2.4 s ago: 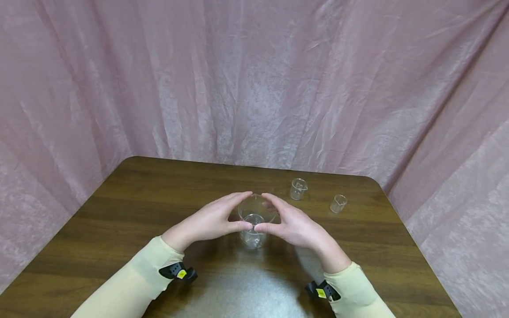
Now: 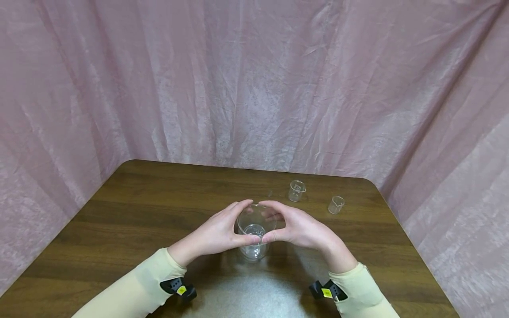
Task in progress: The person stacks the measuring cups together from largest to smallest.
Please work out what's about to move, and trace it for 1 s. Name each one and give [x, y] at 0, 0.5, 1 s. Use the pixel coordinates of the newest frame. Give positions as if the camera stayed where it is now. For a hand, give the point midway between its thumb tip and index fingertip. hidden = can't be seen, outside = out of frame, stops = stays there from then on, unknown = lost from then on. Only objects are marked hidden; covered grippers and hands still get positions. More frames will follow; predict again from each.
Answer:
right hand: [258, 219] [263, 217] [272, 213]

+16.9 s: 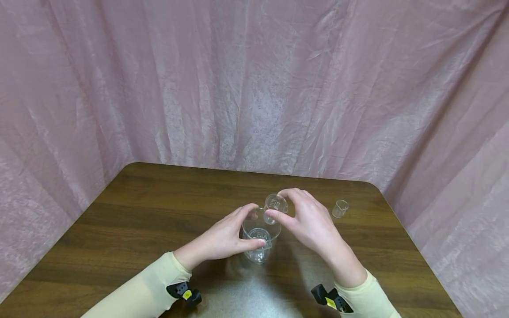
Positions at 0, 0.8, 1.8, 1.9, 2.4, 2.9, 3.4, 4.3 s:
small clear glass measuring cup: [275, 209] [267, 218] [264, 222] [264, 222] [263, 222] [263, 224] [263, 226] [261, 229]
right hand: [271, 204] [261, 212] [258, 219] [257, 220] [257, 220] stops

